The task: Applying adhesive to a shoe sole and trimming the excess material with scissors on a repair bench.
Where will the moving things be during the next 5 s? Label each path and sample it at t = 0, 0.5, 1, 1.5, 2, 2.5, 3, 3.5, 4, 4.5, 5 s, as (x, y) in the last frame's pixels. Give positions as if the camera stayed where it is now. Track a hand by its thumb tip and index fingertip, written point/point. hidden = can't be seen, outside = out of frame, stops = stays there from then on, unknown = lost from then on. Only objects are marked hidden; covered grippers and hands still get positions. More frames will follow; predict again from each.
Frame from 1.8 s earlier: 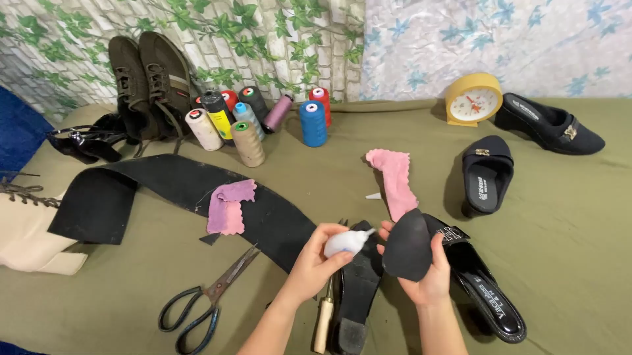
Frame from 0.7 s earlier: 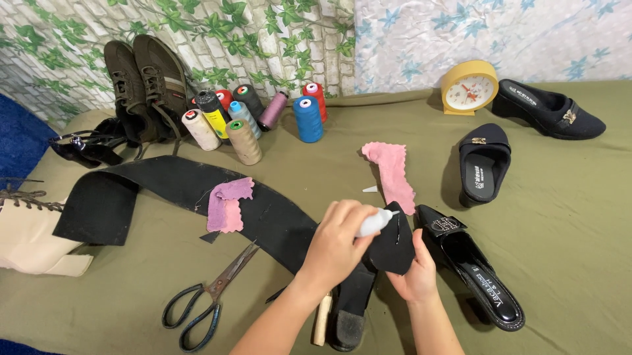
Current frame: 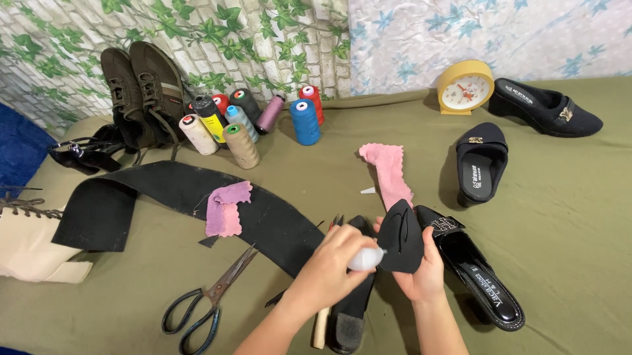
small white glue bottle: (366, 258) (382, 239) (358, 219) (360, 226) (359, 247) (367, 262) (372, 232) (331, 194) (320, 181) (334, 179) (331, 180)
black rubber half-sole piece: (400, 238) (396, 251) (386, 246) (389, 245) (397, 240) (401, 238) (392, 248) (396, 241) (408, 238) (402, 239) (359, 241)
left hand: (370, 267)/(373, 251) (390, 251)/(389, 229) (366, 230)/(362, 210) (367, 236)/(366, 217) (368, 258)/(363, 239) (374, 276)/(373, 255) (381, 242)/(378, 222) (331, 201)/(324, 191) (317, 179)/(313, 171) (333, 187)/(330, 172) (334, 219)/(333, 215)
right hand: (432, 227)/(388, 215) (420, 231)/(379, 224) (413, 230)/(376, 221) (414, 229)/(376, 219) (428, 228)/(390, 215) (431, 228)/(394, 215) (414, 231)/(389, 208) (423, 229)/(389, 217) (437, 226)/(422, 203) (422, 227)/(416, 204) (350, 223)/(366, 201)

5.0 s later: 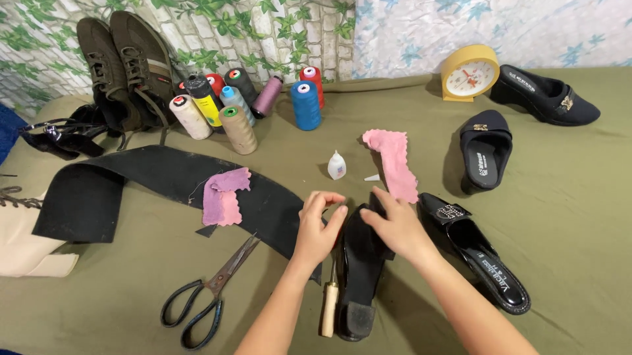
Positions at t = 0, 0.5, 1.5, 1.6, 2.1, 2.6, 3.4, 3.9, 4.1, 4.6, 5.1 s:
black rubber half-sole piece: (367, 229) (348, 216) (364, 241) (366, 241) (367, 247) (365, 251) (362, 250) (367, 256) stops
glossy black heeled mule: (360, 270) (360, 270) (362, 275) (363, 275) (362, 282) (361, 285) (358, 285) (362, 290) stops
left hand: (344, 207)/(343, 203) (327, 232)/(327, 223) (371, 273)/(349, 225) (372, 278)/(353, 231) (374, 294)/(364, 254) (371, 300)/(362, 258) (372, 299)/(357, 258) (372, 304)/(365, 266) stops
right hand: (360, 211)/(373, 188) (342, 219)/(368, 200) (383, 219)/(368, 217) (390, 221)/(372, 217) (393, 232)/(377, 225) (388, 237)/(375, 227) (381, 243)/(371, 227) (387, 248)/(375, 233) (384, 243)/(374, 237) stops

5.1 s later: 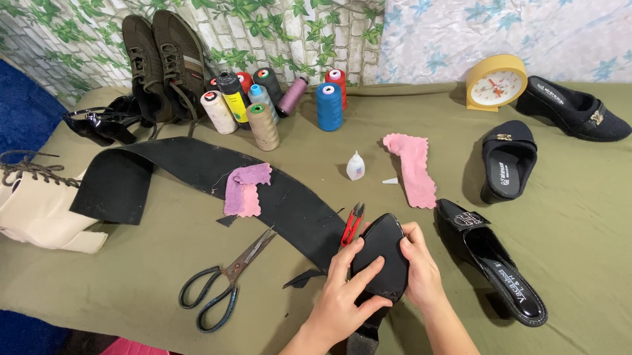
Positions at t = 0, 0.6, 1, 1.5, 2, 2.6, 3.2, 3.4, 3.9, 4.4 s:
black rubber half-sole piece: (382, 252) (385, 247) (389, 255) (391, 253) (391, 256) (393, 248) (383, 241) (379, 240) (393, 256) (395, 246)
glossy black heeled mule: (377, 289) (383, 276) (389, 281) (391, 282) (388, 278) (394, 270) (381, 279) (373, 275) (371, 294) (370, 310)
left hand: (390, 297)/(381, 261) (391, 281)/(379, 258) (403, 291)/(380, 242) (414, 293)/(380, 249) (398, 284)/(376, 244) (412, 274)/(380, 225) (390, 311)/(377, 257) (346, 244)/(333, 207) (401, 241)/(387, 200) (420, 255)/(388, 200)
right hand: (404, 239)/(393, 240) (396, 236)/(392, 236) (407, 230)/(391, 240) (404, 239)/(382, 215) (410, 240)/(387, 215) (394, 236)/(378, 212) (394, 217)/(377, 203) (394, 215)/(377, 203) (394, 220)/(386, 204) (393, 222)/(383, 205)

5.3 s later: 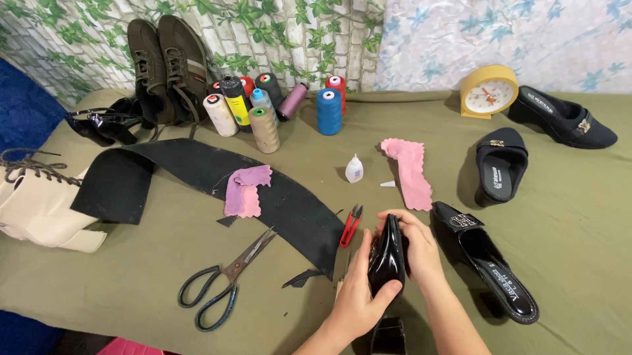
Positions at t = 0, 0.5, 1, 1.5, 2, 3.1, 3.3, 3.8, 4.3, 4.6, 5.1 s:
black rubber half-sole piece: (401, 251) (406, 260) (405, 263) (406, 265) hidden (403, 270) (406, 263) (406, 266) (404, 269) stops
glossy black heeled mule: (386, 272) (389, 279) (388, 283) (390, 283) (384, 284) (390, 286) (393, 283) (390, 287) (394, 297) (395, 298) (382, 289)
left hand: (396, 280)/(366, 233) (403, 296)/(367, 241) (404, 302)/(372, 250) (405, 305)/(376, 251) (399, 305)/(371, 250) (408, 308)/(377, 252) (408, 303)/(380, 250) (408, 333)/(403, 278) (410, 325)/(407, 304) (409, 327)/(401, 300) (394, 316)/(388, 299)
right hand: (401, 227)/(379, 219) (400, 226)/(381, 229) (394, 225)/(379, 238) (397, 220)/(384, 242) (392, 220)/(379, 241) (393, 235)/(381, 200) (399, 236)/(379, 206) (398, 232)/(371, 212) (404, 244)/(368, 221) (407, 245)/(389, 264) (404, 234)/(382, 245)

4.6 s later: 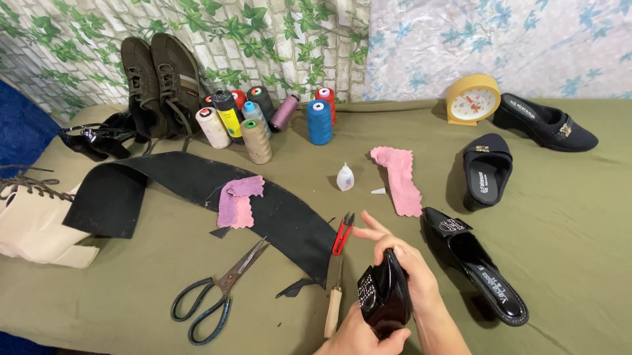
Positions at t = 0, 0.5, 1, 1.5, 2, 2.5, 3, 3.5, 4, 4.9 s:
black rubber half-sole piece: (392, 274) (391, 276) (383, 267) (389, 240) (379, 234) (372, 233) (360, 245) (363, 238) (357, 237) hidden
glossy black heeled mule: (386, 302) (372, 293) (366, 283) (372, 257) (365, 265) (368, 268) (364, 274) (365, 268) (365, 260) (387, 264)
left hand: (401, 331)/(393, 305) (385, 320)/(379, 303) (364, 315)/(371, 267) (380, 260)/(377, 226) (366, 244)/(373, 226) (357, 241)/(373, 238) (347, 250)/(377, 261) (356, 237)/(374, 245) (366, 244)/(362, 219) (371, 258)/(380, 238)
right hand: (394, 248)/(378, 268) (391, 238)/(371, 249) (384, 222)/(372, 235) (409, 194)/(389, 199) (396, 188)/(376, 189) (383, 186)/(372, 195) (374, 180)/(363, 210) (383, 168)/(375, 203) (376, 188)/(371, 217) (401, 243)/(391, 235)

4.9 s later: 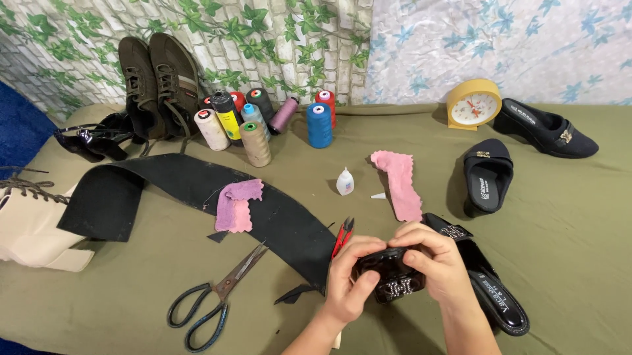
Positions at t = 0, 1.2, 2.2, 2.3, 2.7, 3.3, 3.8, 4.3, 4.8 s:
black rubber half-sole piece: hidden hidden hidden hidden hidden hidden (384, 258) (387, 237) (384, 235)
glossy black heeled mule: (390, 276) (370, 264) (368, 274) (367, 279) (368, 281) (372, 271) (378, 271) (387, 261) (386, 264)
left hand: (375, 271)/(383, 250) (338, 231)/(355, 231) (349, 261)/(360, 249) (351, 262)/(361, 254) (352, 267)/(362, 257) (340, 243)/(349, 239) (349, 233)/(362, 235) (372, 215)/(380, 192) (375, 199)/(384, 190)
right hand: (404, 254)/(394, 245) (392, 250)/(383, 242) (368, 265)/(367, 252) (365, 267)/(367, 258) (372, 271)/(370, 264) (400, 259)/(392, 248) (388, 243)/(372, 212) (392, 228)/(393, 227) (415, 222)/(393, 196)

